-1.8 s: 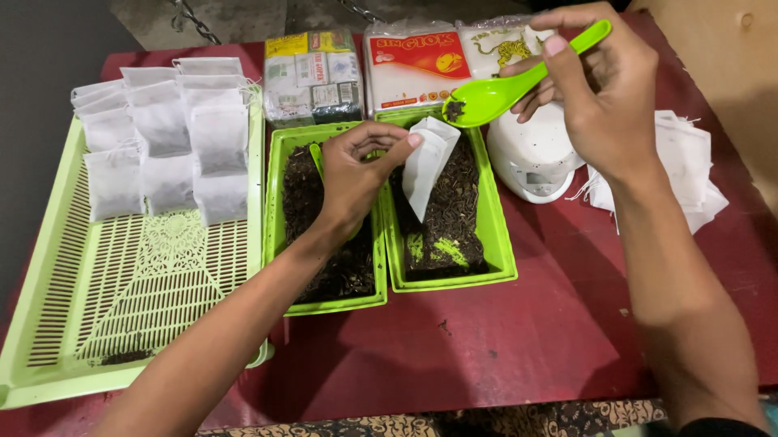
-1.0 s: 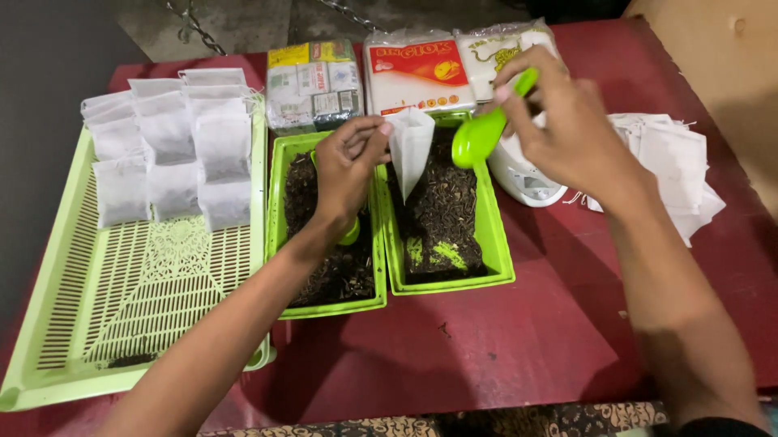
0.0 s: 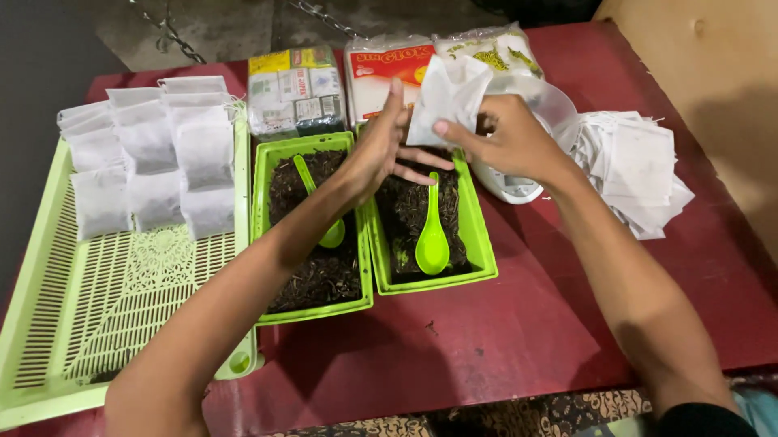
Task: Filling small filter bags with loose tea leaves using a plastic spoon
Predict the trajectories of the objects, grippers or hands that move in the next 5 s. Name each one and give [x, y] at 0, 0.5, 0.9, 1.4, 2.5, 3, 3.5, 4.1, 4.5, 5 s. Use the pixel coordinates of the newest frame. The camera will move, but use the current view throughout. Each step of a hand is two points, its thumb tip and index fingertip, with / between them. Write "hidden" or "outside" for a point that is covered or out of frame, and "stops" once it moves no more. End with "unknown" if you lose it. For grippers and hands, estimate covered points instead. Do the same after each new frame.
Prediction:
white filter bag: [447, 103] [404, 124] [402, 119] [409, 137] [401, 125] [393, 122] [411, 121] [401, 105] [406, 126] [419, 145]
left hand: [394, 90]/[441, 105] [404, 142]/[402, 138] [402, 153]/[397, 141] [409, 166]/[395, 135] [394, 155]/[387, 136] [398, 151]/[393, 138] [392, 140]/[394, 143] [392, 143]/[394, 139] [388, 143]/[394, 138] [405, 168]/[393, 131]
right hand: [439, 130]/[442, 138] [414, 154]/[408, 147] [422, 149]/[402, 140] [421, 154]/[407, 142] [418, 154]/[404, 131] [417, 143]/[408, 140] [414, 153]/[402, 136] [415, 151]/[405, 125] [419, 144]/[407, 138] [421, 155]/[402, 114]

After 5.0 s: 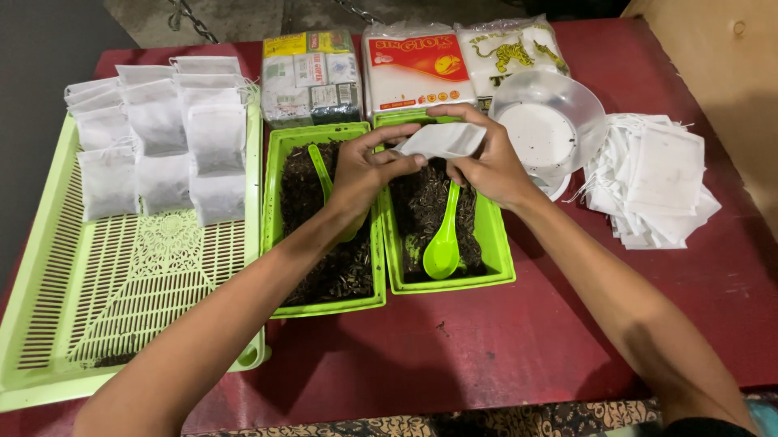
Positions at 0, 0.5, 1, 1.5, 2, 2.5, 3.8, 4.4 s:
white filter bag: [442, 141] [422, 112] [419, 117] [417, 125] [418, 165] [440, 151] [439, 151] [432, 154]
left hand: [427, 164]/[415, 124] [415, 136]/[417, 131] [418, 140]/[413, 129] [415, 138]/[416, 129] [414, 158]/[416, 136] [426, 152]/[419, 124] stops
right hand: [444, 151]/[427, 107] [436, 152]/[429, 120] [439, 150]/[425, 113] [437, 151]/[424, 126] [440, 149]/[432, 136] [470, 132]/[436, 118] [455, 153]/[449, 122] [463, 146]/[456, 136]

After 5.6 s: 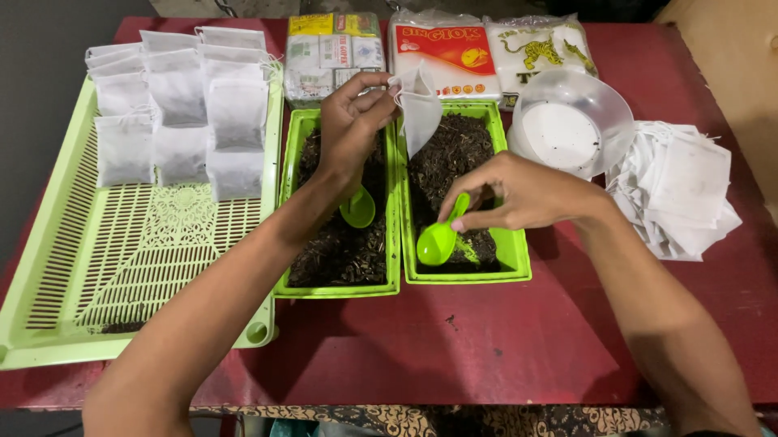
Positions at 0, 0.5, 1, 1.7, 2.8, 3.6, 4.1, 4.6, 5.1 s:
green plastic spoon: [444, 233] [461, 155] [488, 137] [499, 137] [493, 123] [478, 131] [460, 175] [460, 207] [489, 140]
right hand: [455, 232]/[438, 222] [469, 150]/[475, 145] [491, 134]/[496, 134] [493, 139]/[495, 138] [487, 125]/[488, 128] [488, 133]/[481, 131] [479, 170]/[469, 169] [490, 191]/[469, 199] [516, 126]/[505, 117]

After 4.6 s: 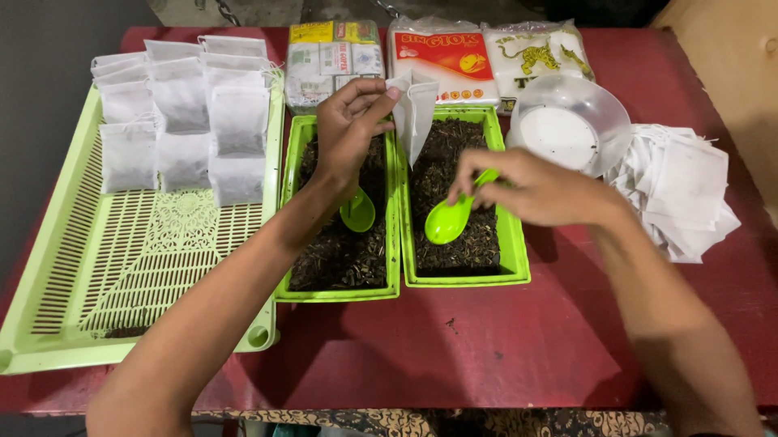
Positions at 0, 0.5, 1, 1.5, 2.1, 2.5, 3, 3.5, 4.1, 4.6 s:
white filter bag: [416, 117] [417, 116] [411, 116] [417, 109] [416, 114] [415, 114] [416, 119] [423, 123] [431, 134] [413, 114]
green plastic spoon: [458, 210] [486, 144] [461, 153] [494, 120] [488, 117] [485, 119] [487, 122] [515, 90] [496, 88] [504, 79]
left hand: [397, 96]/[394, 88] [399, 96]/[394, 89] [395, 96]/[389, 89] [402, 101]/[397, 83] [402, 102]/[397, 85] [401, 100]/[397, 86] [404, 103]/[399, 91] [410, 110]/[407, 99] [420, 115]/[417, 101] [399, 102]/[395, 89]
right hand: [488, 194]/[467, 202] [513, 130]/[501, 121] [491, 136]/[473, 132] [515, 111]/[507, 100] [508, 118]/[496, 107] [499, 119]/[490, 108] [505, 111]/[498, 103] [546, 77]/[550, 74] [526, 90]/[524, 80] [527, 89]/[528, 72]

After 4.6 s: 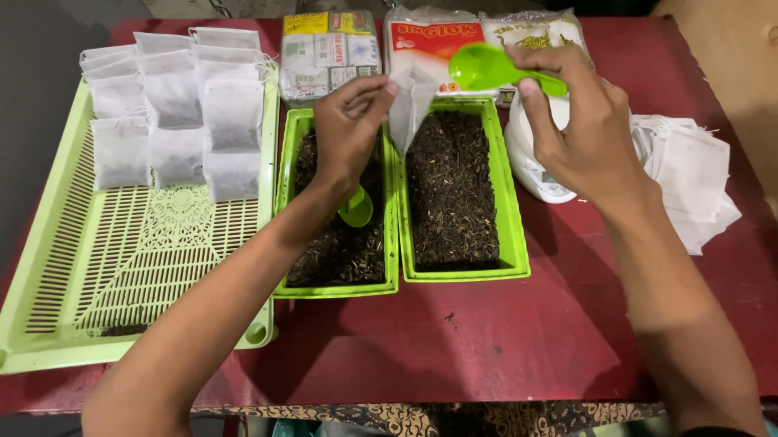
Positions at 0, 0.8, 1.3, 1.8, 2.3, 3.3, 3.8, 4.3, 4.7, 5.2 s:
white filter bag: [410, 107] [407, 109] [409, 111] [415, 115] [417, 116] [448, 140] [445, 138] [424, 122] [419, 118] [418, 119]
green plastic spoon: [502, 69] [441, 160] [448, 179] [451, 191] [448, 229] [533, 72] [535, 64] [514, 122] [493, 112] [474, 114]
left hand: [395, 94]/[392, 81] [393, 89]/[391, 78] [395, 91]/[393, 83] [401, 96]/[398, 86] [404, 97]/[400, 87] [431, 120]/[429, 105] [430, 116]/[430, 106] [411, 102]/[401, 98] stops
right hand: [526, 80]/[527, 62] [455, 171]/[442, 155] [459, 176]/[450, 173] [465, 176]/[460, 179] [464, 214]/[456, 217] [568, 59]/[581, 55] [562, 71]/[568, 53] [537, 107]/[528, 92] [510, 102]/[505, 92] [492, 109]/[484, 104]

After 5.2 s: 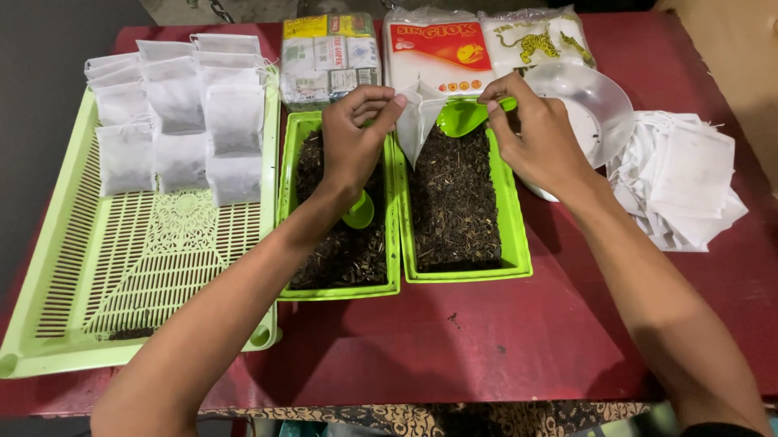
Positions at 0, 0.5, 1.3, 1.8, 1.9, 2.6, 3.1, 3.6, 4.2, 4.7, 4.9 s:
white filter bag: [417, 120] [418, 121] [418, 121] [420, 119] [422, 119] [432, 132] [424, 129] stops
green plastic spoon: [473, 114] [476, 118] [478, 120] [490, 104] [500, 91] [496, 77] [514, 73] [507, 189] [481, 164] [482, 135] [482, 131]
left hand: [405, 101]/[401, 97] [404, 102]/[400, 96] [405, 101]/[401, 97] [406, 103]/[402, 96] [408, 104]/[405, 92] [419, 110]/[417, 97] [412, 105]/[409, 96] stops
right hand: [491, 108]/[484, 103] [485, 109]/[486, 103] [492, 106]/[492, 103] [509, 94]/[508, 83] [520, 78]/[521, 74] [522, 82]/[525, 77] [532, 80]/[536, 59] [489, 165]/[492, 172] [479, 141]/[466, 95] [484, 135]/[488, 108] [486, 131]/[480, 118]

